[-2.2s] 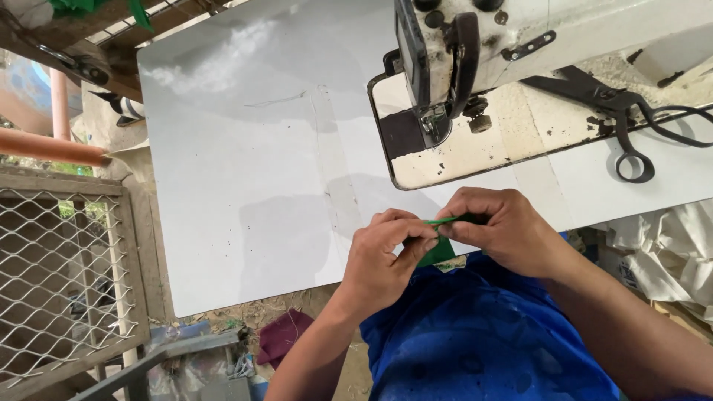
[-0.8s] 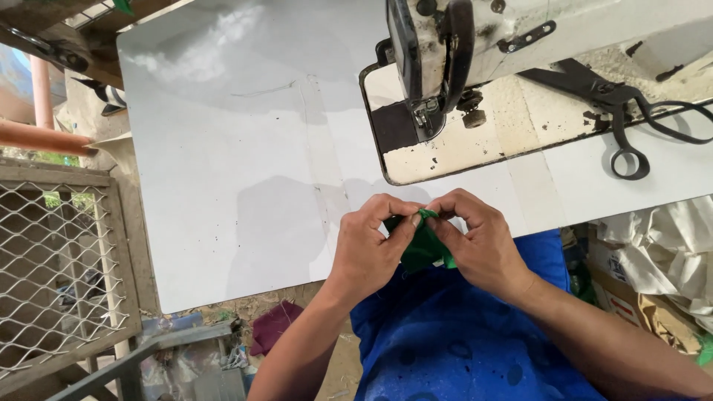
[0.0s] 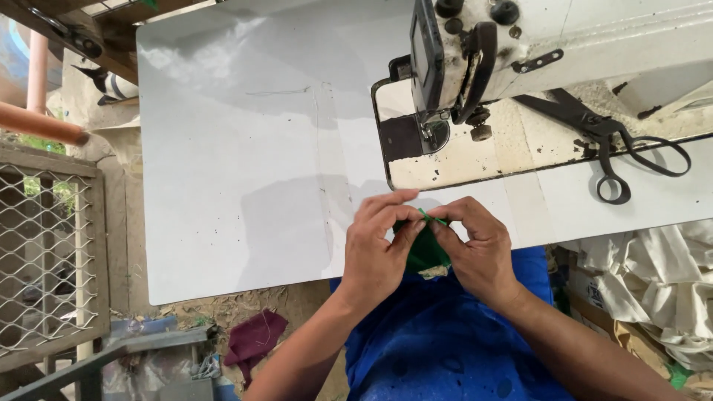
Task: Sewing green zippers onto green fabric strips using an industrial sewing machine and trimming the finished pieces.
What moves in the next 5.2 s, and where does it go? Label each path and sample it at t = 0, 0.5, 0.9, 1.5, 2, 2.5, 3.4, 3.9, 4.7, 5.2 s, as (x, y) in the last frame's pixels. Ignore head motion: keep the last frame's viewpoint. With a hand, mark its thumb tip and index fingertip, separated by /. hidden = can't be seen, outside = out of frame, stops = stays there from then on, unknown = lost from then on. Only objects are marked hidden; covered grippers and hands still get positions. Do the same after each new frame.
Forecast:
green fabric strip: (426, 250) (423, 252) (423, 247) (418, 218) (416, 220) (417, 219) (424, 228) (431, 226) (432, 221) (428, 221)
green zipper: (442, 246) (440, 232) (450, 225) (469, 220) (467, 204) (467, 207) (463, 205) (456, 209) (453, 204) (447, 199)
left hand: (422, 221)/(420, 220) (424, 232)/(423, 234) (427, 230)/(427, 227) (425, 170)/(429, 158) (431, 167)/(425, 159) (429, 167)/(426, 162) (424, 187)/(431, 169) (425, 191)/(432, 167) (424, 180)/(427, 159) (421, 165)/(424, 142)
right hand: (434, 220)/(429, 210) (440, 228)/(433, 228) (441, 228)/(438, 230) (451, 159)/(455, 158) (450, 163)/(445, 164) (450, 166)/(439, 159) (446, 177)/(443, 168) (449, 176)/(441, 161) (437, 170)/(433, 153) (437, 160)/(432, 142)

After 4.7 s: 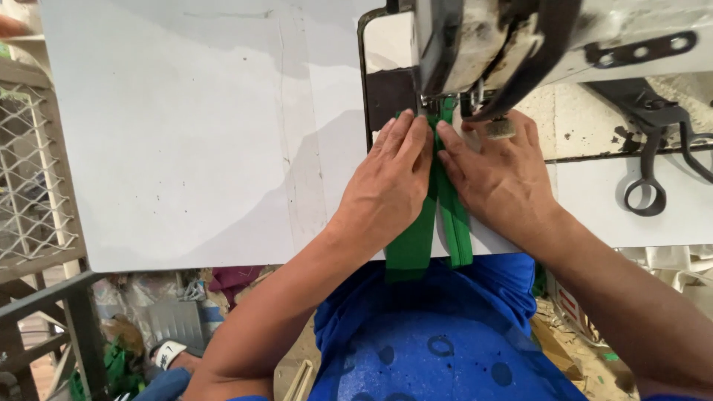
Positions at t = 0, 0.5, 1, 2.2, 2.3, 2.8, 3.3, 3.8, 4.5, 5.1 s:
green fabric strip: (421, 214) (416, 212) (412, 208) (321, 187) (315, 164) (309, 133) (306, 125) (309, 119) (309, 122) (248, 140)
green zipper: (450, 195) (441, 187) (436, 185) (414, 210) (413, 206) (408, 189) (409, 178) (411, 181) (417, 179) (422, 184)
left hand: (418, 161)/(426, 133) (417, 140)/(425, 109) (424, 131)/(423, 102) (398, 186)/(428, 156) (398, 179)/(429, 152) (398, 153)/(422, 132) (399, 146)/(422, 127) (399, 131)/(419, 111) (404, 130)/(419, 103) (402, 105)/(416, 103)
right hand: (437, 149)/(435, 125) (438, 135)/(436, 108) (432, 130)/(432, 105) (402, 216)/(432, 165) (398, 212)/(431, 163) (395, 189)/(425, 144) (394, 177)/(426, 138) (406, 167)/(429, 123) (414, 148)/(433, 113) (423, 150)/(430, 118)

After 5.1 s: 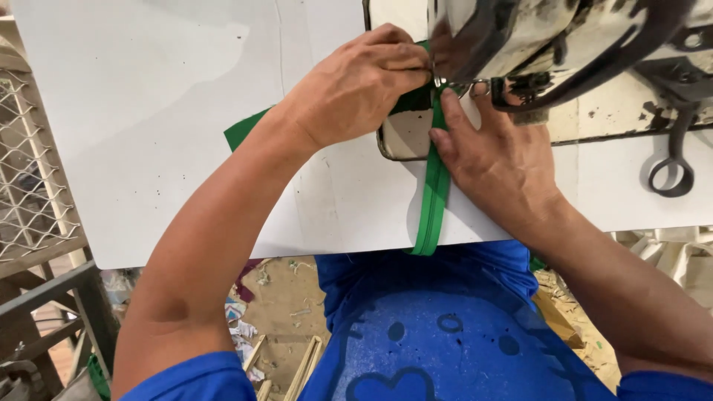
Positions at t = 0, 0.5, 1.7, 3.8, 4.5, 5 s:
green fabric strip: (252, 127) (265, 122) (283, 131) (303, 148) stops
green zipper: (438, 167) (443, 169) (459, 159) (455, 155) (457, 160) (449, 158)
left hand: (417, 82)/(432, 80) (420, 92)/(430, 87) (417, 99)/(424, 89) (414, 95)/(432, 79) (431, 105)/(428, 82) (413, 93)/(402, 109)
right hand: (438, 130)/(446, 95) (441, 130)/(442, 89) (497, 134)/(453, 106) (710, 184)/(679, 188) (469, 106)/(453, 88) (456, 119)/(444, 84)

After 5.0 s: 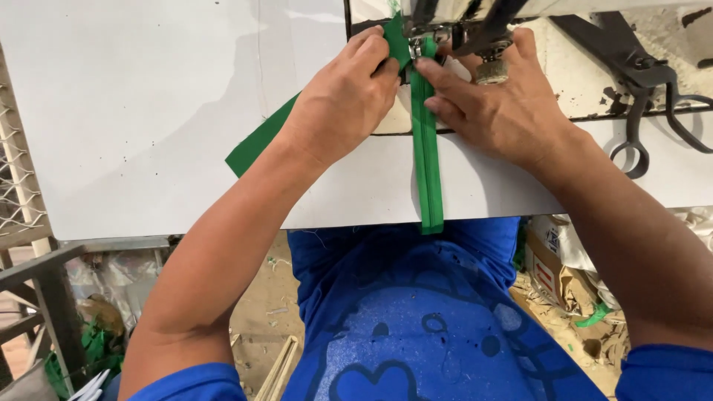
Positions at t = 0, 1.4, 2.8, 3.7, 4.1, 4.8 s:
green fabric strip: (278, 118) (396, 51) (384, 145) (392, 113) (414, 139) (408, 146)
green zipper: (424, 136) (419, 150) (429, 149) (434, 134) (444, 202) (439, 197)
left hand: (390, 68)/(380, 85) (385, 92)/(405, 61) (409, 118)/(385, 122) (395, 70)/(409, 61) (417, 84)/(423, 77) (412, 95)/(415, 90)
right hand: (432, 99)/(421, 62) (411, 139)/(422, 82) (422, 76)/(421, 76) (429, 128)/(435, 93) (420, 144)/(430, 92) (422, 139)/(426, 95)

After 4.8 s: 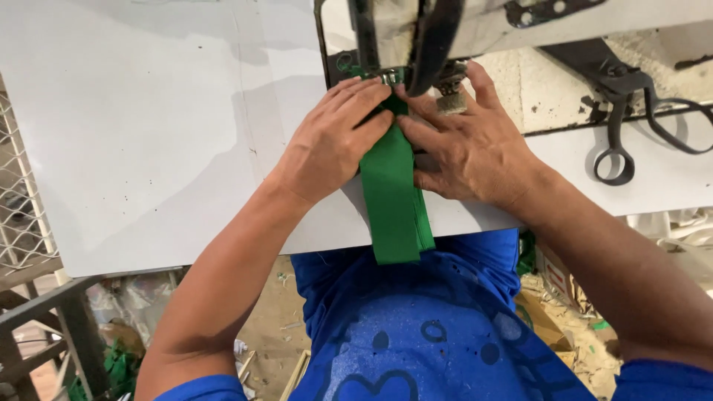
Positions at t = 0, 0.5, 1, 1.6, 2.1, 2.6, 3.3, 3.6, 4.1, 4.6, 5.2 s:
green fabric strip: (388, 169) (388, 168) (380, 153) (388, 161) (391, 163) stops
green zipper: (422, 217) (421, 219) (423, 240) (423, 241) (425, 240) (437, 238) stops
large black scissors: (622, 84) (622, 84) (622, 84) (622, 84) (622, 84) (622, 84) (596, 124) (579, 123) (544, 126) (480, 160) (475, 183)
left hand: (386, 122)/(389, 116) (381, 114)/(391, 110) (381, 118)/(387, 90) (388, 117)/(393, 110) (398, 122)/(398, 113) (395, 120)/(400, 109) (390, 116)/(407, 98) (390, 119)/(407, 99) (391, 117)/(405, 96) (399, 109)/(406, 95) (396, 123)/(406, 100)
right hand: (401, 162)/(400, 120) (399, 164)/(396, 108) (406, 149)/(404, 123) (410, 177)/(398, 117) (407, 176)/(403, 115) (426, 153)/(419, 107) (497, 107)/(504, 115) (443, 95)/(484, 115) (428, 91)/(460, 108) (429, 100)/(448, 124) (419, 118)/(424, 144)

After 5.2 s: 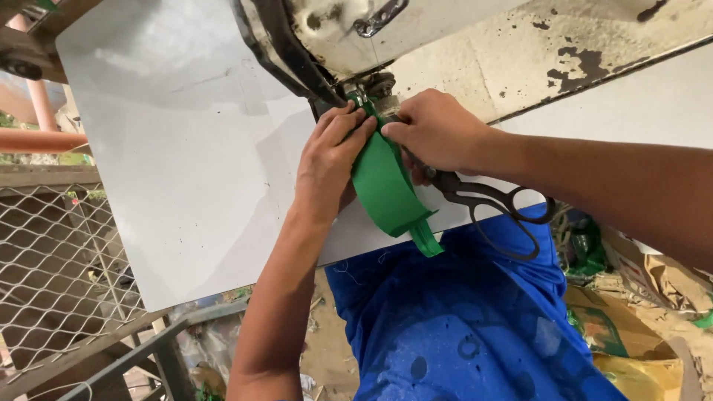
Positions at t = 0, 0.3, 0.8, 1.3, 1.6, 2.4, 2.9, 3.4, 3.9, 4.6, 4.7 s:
green zipper: (424, 237) (424, 237) (424, 237) (424, 237) (424, 237) (424, 237) (424, 237) (398, 169) (373, 102) (378, 115) (377, 116)
large black scissors: (441, 178) (439, 176) (422, 194) (432, 194) (424, 195) (416, 194) (496, 168) (515, 113) (537, 52) stops
left hand: (370, 141)/(376, 121) (372, 144)/(375, 122) (370, 127)/(364, 126) (378, 134)/(375, 122) (379, 130)/(375, 123) (375, 128)/(371, 124) (375, 136)/(374, 125) (359, 137)/(364, 125) (361, 137)/(365, 131) (355, 131)/(357, 129) (355, 131)/(357, 130)
right hand: (383, 133)/(396, 154) (384, 128)/(394, 153) (380, 127)/(405, 142) (384, 137)/(394, 159) (388, 124)/(396, 146) (380, 119)/(388, 144) (431, 87)/(439, 111) (460, 42)/(496, 76) (389, 164)/(369, 142) (386, 152)/(375, 136) (388, 154)/(374, 135)

